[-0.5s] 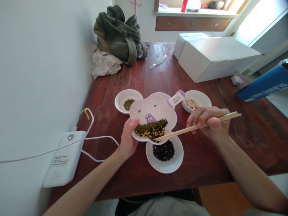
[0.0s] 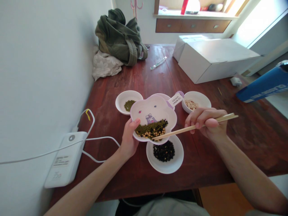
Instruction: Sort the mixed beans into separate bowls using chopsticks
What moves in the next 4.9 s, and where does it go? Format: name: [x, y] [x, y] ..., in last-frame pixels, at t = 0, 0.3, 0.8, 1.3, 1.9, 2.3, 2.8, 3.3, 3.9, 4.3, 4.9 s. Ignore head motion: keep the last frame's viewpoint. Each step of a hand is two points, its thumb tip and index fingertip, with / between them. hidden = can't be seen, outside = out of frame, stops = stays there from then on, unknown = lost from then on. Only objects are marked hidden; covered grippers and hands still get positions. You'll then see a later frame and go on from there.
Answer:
pair of wooden chopsticks: [195, 127] [196, 127] [202, 124] [200, 128] stops
left hand: [140, 117]/[146, 111] [141, 118]/[146, 112] [142, 119]/[146, 111] [142, 120]/[146, 112] [142, 119]/[147, 112] [142, 118]/[146, 112] [143, 119]/[146, 114] [143, 119]/[146, 114] [143, 119]/[147, 117] [143, 119]/[147, 114] [142, 120]/[147, 113]
right hand: [213, 126]/[197, 129] [215, 125]/[197, 129] [228, 118]/[205, 127] [221, 125]/[202, 131] [220, 121]/[201, 129] [223, 119]/[203, 128] [225, 117]/[203, 126] [224, 116]/[202, 126] [222, 117]/[202, 125] [223, 117]/[203, 126] [221, 120]/[202, 128]

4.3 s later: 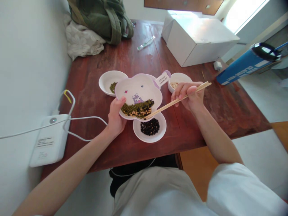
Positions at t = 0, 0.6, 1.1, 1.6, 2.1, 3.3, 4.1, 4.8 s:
right hand: [195, 87]/[181, 100] [193, 91]/[180, 102] [198, 85]/[183, 99] [198, 82]/[182, 98] [197, 82]/[182, 97] [198, 81]/[182, 96] [186, 96]/[175, 102] [192, 94]/[179, 101]

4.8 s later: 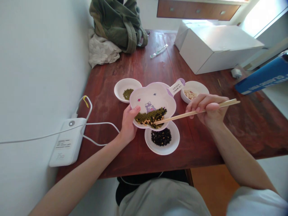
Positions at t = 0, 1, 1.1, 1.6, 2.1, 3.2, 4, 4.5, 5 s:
right hand: [215, 109]/[197, 114] [216, 109]/[197, 115] [214, 108]/[196, 115] [218, 105]/[198, 113] [217, 106]/[197, 114] [211, 109]/[196, 115] [215, 107]/[198, 114] [215, 104]/[197, 114] [213, 102]/[196, 113]

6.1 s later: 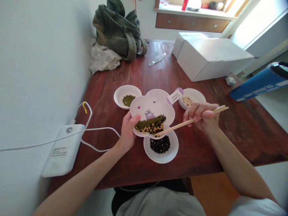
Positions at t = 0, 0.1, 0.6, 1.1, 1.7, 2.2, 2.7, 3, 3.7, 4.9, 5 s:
pair of wooden chopsticks: [192, 121] [191, 121] [192, 121] [193, 122] [190, 122] [192, 121] [192, 122] [195, 121] [214, 120] [195, 106] [196, 107]
left hand: [140, 114]/[143, 107] [140, 114]/[143, 106] [140, 114]/[142, 106] [140, 114]/[143, 107] [140, 114]/[142, 104] [140, 114]/[141, 104] [138, 113]/[141, 106] [138, 114]/[141, 106] [138, 114]/[140, 106] [136, 114]/[139, 111] [136, 114]/[139, 111]
right hand: [210, 115]/[194, 122] [211, 116]/[194, 122] [209, 118]/[194, 123] [208, 119]/[192, 123] [204, 121]/[192, 123] [207, 120]/[194, 123] [209, 119]/[195, 123] [220, 114]/[200, 122] [194, 129]/[194, 126] [197, 106]/[192, 115] [196, 108]/[192, 116]

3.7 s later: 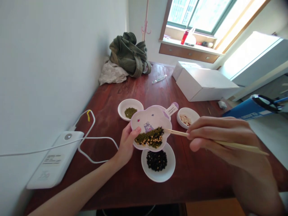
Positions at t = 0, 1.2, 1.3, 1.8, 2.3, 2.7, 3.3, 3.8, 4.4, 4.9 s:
pair of wooden chopsticks: [209, 140] [193, 126] [194, 127] [192, 126] [192, 128] [191, 130] [192, 129] [195, 127] [195, 125] [191, 127]
right hand: [193, 146]/[192, 144] [195, 126]/[190, 133] [194, 128]/[190, 134] [199, 125]/[191, 132] [194, 130]/[188, 134] [196, 134]/[187, 137] [198, 133]/[190, 136] [203, 133]/[193, 134] [199, 130]/[192, 132] [195, 131]/[188, 134]

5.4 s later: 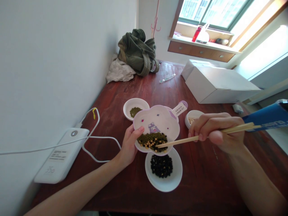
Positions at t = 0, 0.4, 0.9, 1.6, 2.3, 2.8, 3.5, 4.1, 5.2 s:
pair of wooden chopsticks: [207, 136] [210, 140] [203, 150] [196, 162] [192, 164] [194, 165] stops
right hand: [214, 144]/[202, 144] [223, 149]/[206, 146] unknown

